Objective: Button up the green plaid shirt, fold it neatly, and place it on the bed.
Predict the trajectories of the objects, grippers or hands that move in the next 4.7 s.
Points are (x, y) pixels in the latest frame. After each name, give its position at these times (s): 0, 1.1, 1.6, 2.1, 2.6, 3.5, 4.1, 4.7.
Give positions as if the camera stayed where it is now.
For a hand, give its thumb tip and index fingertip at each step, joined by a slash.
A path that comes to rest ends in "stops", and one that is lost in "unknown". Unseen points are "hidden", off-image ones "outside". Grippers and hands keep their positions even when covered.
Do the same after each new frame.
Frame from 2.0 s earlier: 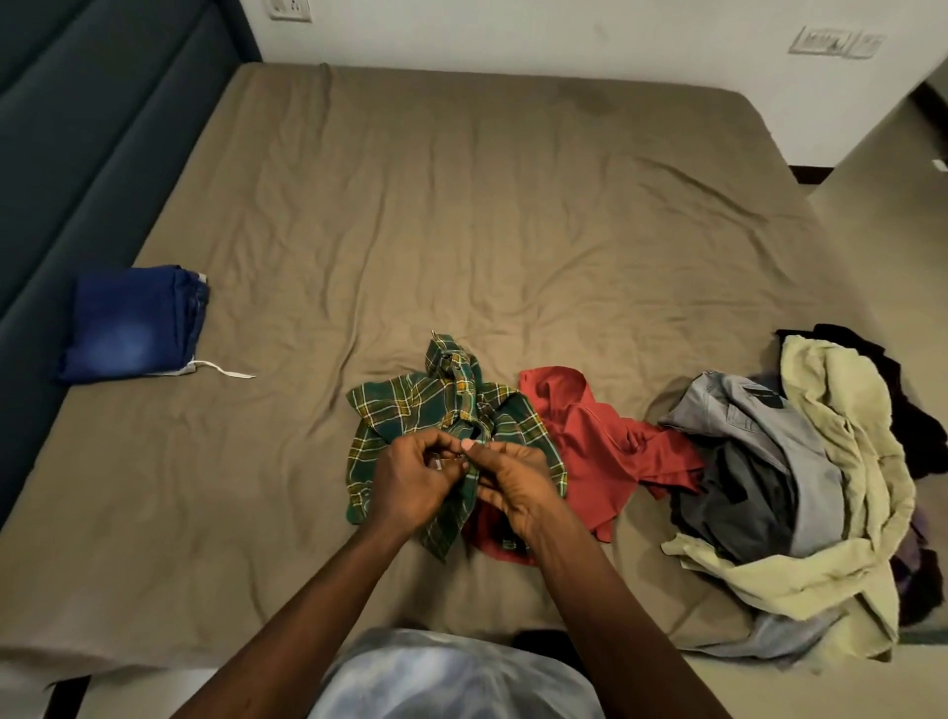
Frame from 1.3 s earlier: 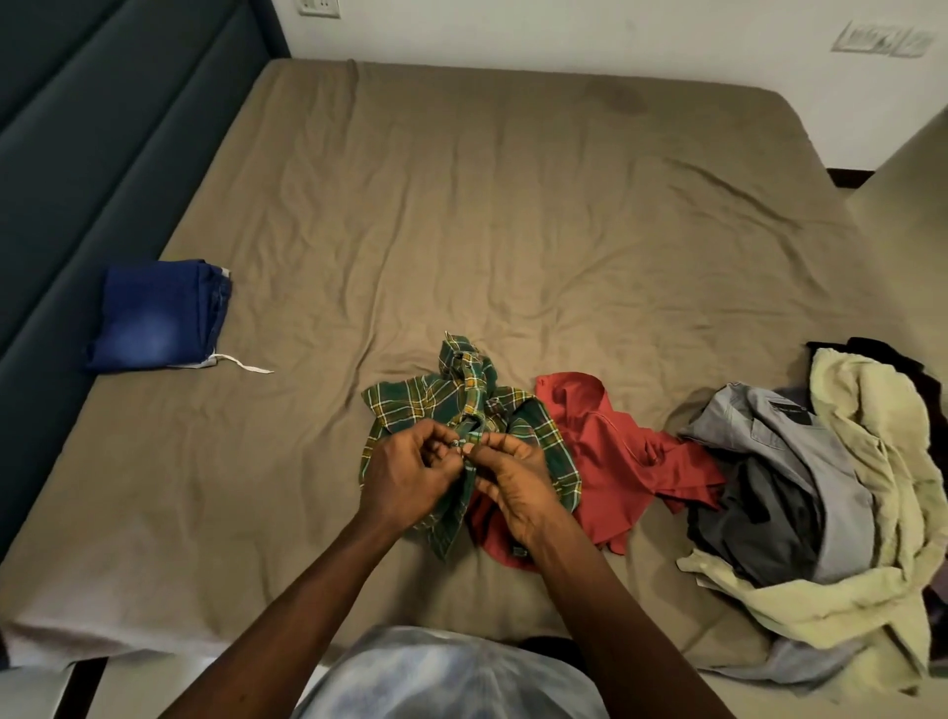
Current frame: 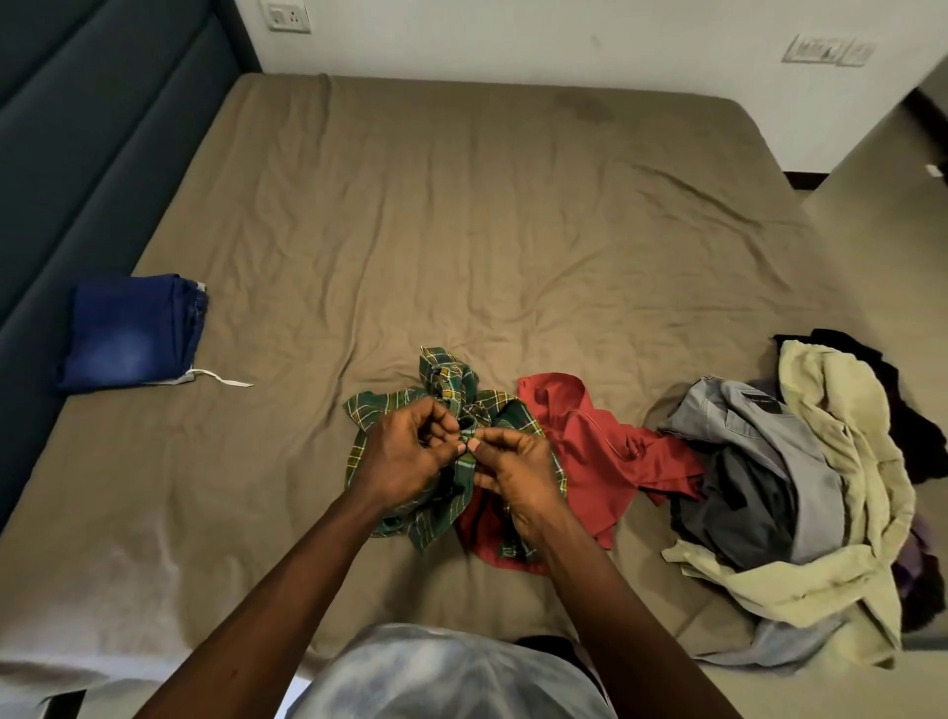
green plaid shirt: (450, 445) (486, 449) (478, 439) (475, 442) (478, 426) (453, 446) stops
left hand: (459, 449)/(453, 434) (496, 423)/(499, 420) (484, 388)/(492, 381) (485, 368)/(488, 359) (479, 369)/(476, 375) (479, 449)/(478, 441) (480, 472)/(485, 463) (491, 468)/(490, 461)
right hand: (471, 446)/(470, 438) (504, 416)/(504, 407) (498, 386)/(493, 387) (489, 367)/(487, 371) (510, 330)/(501, 339) (488, 468)/(487, 455) (489, 487)/(499, 457) (503, 464)/(504, 434)

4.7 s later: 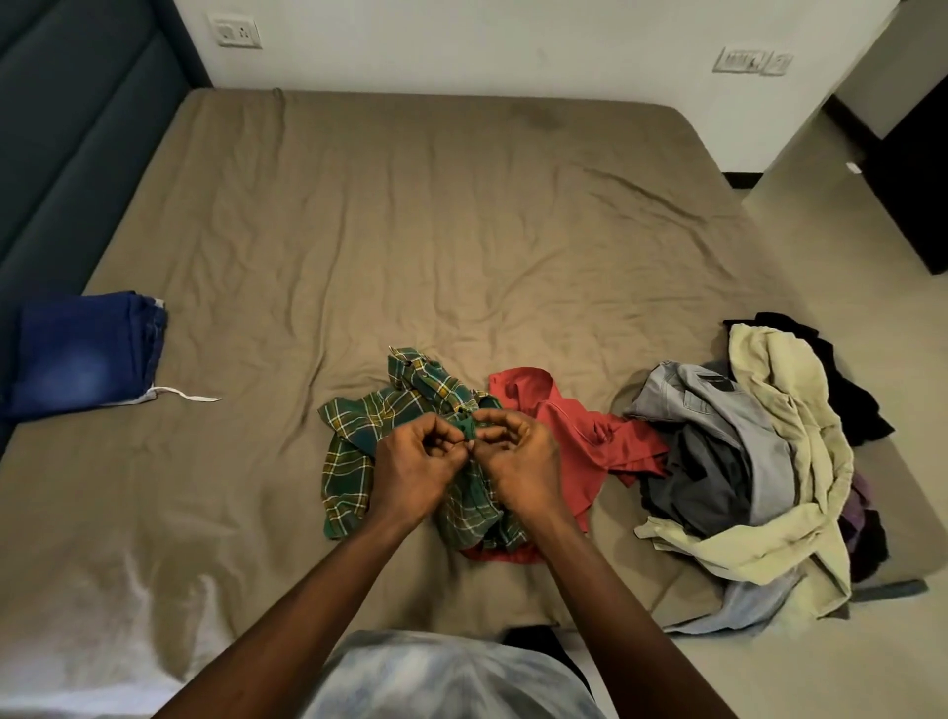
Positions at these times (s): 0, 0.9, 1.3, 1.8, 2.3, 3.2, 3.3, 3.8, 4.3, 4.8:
green plaid shirt: (427, 437) (447, 442) (449, 439) (453, 428) (464, 416) (446, 436) (447, 439) (445, 441) (449, 441) (442, 423)
left hand: (463, 451)/(462, 444) (476, 417)/(473, 409) (476, 408)/(472, 394) (476, 364)/(463, 359) (461, 354)/(462, 349) (463, 402)/(463, 390) (467, 401)/(465, 394) (465, 406)/(465, 408) (466, 400)/(478, 411) (490, 391)/(494, 406)
right hand: (475, 446)/(474, 417) (485, 420)/(490, 404) (484, 407)/(488, 384) (475, 376)/(478, 369) (490, 332)/(483, 333) (467, 405)/(475, 387) (469, 411)/(478, 393) (478, 410)/(488, 367) (481, 407)/(490, 370) (498, 406)/(494, 378)

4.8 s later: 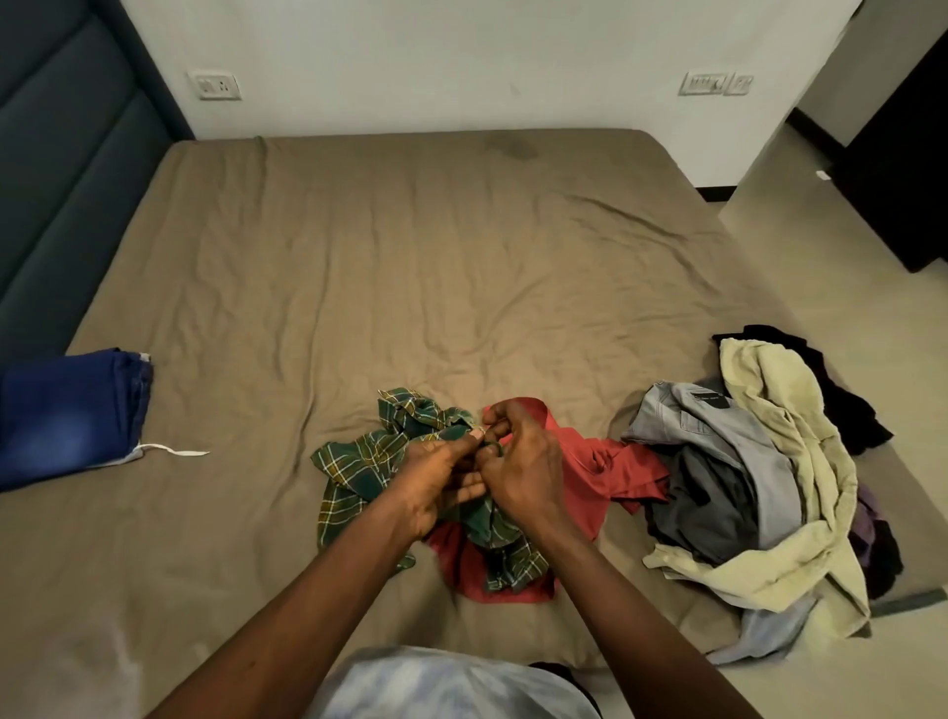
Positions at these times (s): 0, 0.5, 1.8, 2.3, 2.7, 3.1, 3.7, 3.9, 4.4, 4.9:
green plaid shirt: (436, 474) (448, 479) (416, 457) (436, 489) (475, 493) (510, 505) (542, 506) (540, 499) (552, 512) (554, 512)
left hand: (483, 436)/(488, 451) (471, 445)/(466, 439) (454, 450)/(455, 450) (431, 465)/(428, 458) (463, 418)/(430, 422) (458, 472)/(463, 477) (487, 496)/(490, 478) (474, 471)/(434, 412) (496, 485)/(502, 442) (497, 419)/(440, 339)
right hand: (492, 453)/(486, 424) (484, 447)/(492, 410) (443, 398)/(460, 405) (474, 429)/(468, 447) (477, 407)/(480, 430) (484, 396)/(493, 419) (536, 357)/(520, 370) (547, 354)/(533, 360) (588, 379)/(549, 329) (541, 331)/(520, 344)

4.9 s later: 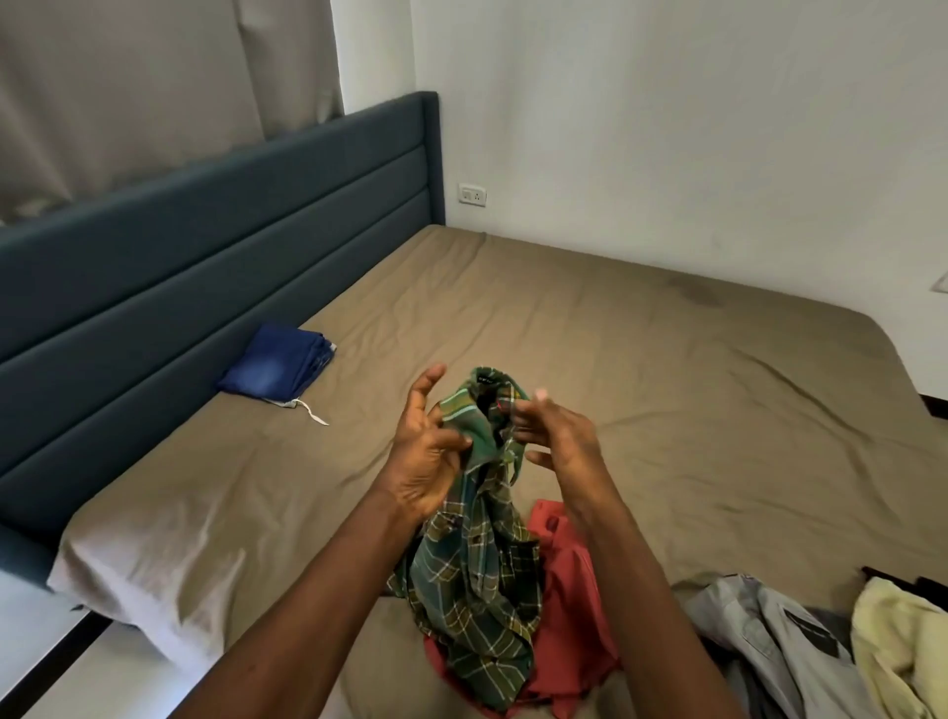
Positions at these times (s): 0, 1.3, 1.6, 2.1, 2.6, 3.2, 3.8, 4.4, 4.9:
green plaid shirt: (474, 549) (333, 318) (136, 315) (133, 378) (141, 409) (27, 546) (177, 530) (147, 503) (16, 675)
left hand: (468, 450)/(456, 373) outside outside outside outside outside outside outside outside
right hand: (527, 397)/(513, 403) (434, 110)/(475, 133) outside unknown

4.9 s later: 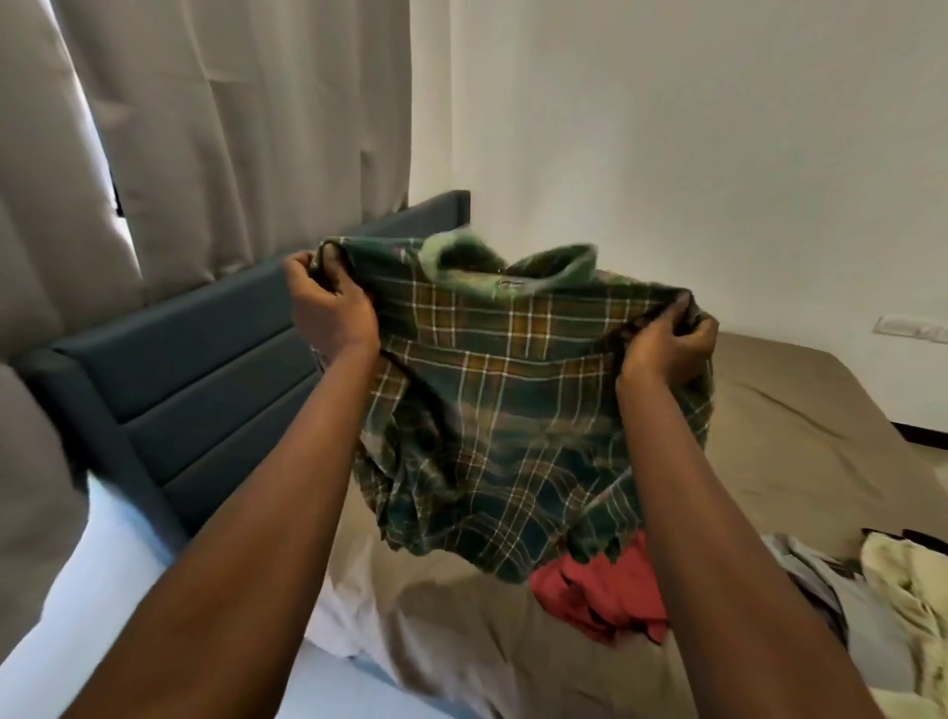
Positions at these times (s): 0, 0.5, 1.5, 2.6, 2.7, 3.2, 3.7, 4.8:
green plaid shirt: (504, 422) (479, 488) (490, 504) hidden hidden (430, 445) (432, 506) (423, 503)
left hand: (321, 250)/(322, 267) (318, 303)/(300, 309) (313, 359)/(316, 370) unknown
right hand: (689, 299)/(676, 312) (674, 304)/(686, 321) (639, 389)/(636, 383) unknown

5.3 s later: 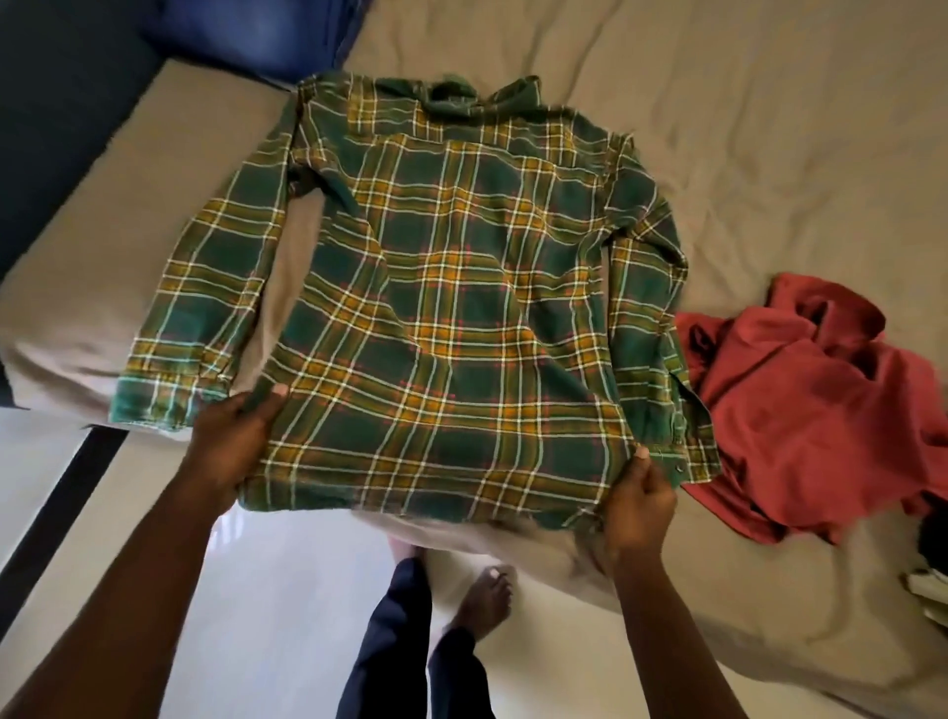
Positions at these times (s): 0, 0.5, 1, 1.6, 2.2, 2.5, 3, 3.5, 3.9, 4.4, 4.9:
green plaid shirt: (452, 311) (450, 330) (448, 318) (450, 289) (454, 259) (462, 249) (449, 217) (441, 260) (441, 260) (502, 300) (497, 298)
left hand: (281, 380)/(278, 389) (311, 411)/(272, 376) (384, 151)/(351, 119) (394, 72)/(391, 73) (453, 43)/(438, 67) (456, 21)/(432, 52) (301, 106)/(273, 96) (218, 186)/(208, 204) (184, 229)/(199, 248) (375, 264)/(343, 255) (319, 349)/(308, 322)
right hand: (645, 451)/(616, 456) (582, 441)/(602, 422) (579, 208)/(622, 203) (596, 129)/(603, 135) (519, 77)/(524, 81) (538, 42)/(550, 44) (419, 112)/(422, 119) (288, 177)/(303, 212) (262, 195)/(270, 211) (609, 78)/(623, 88) (455, 250)/(443, 257)

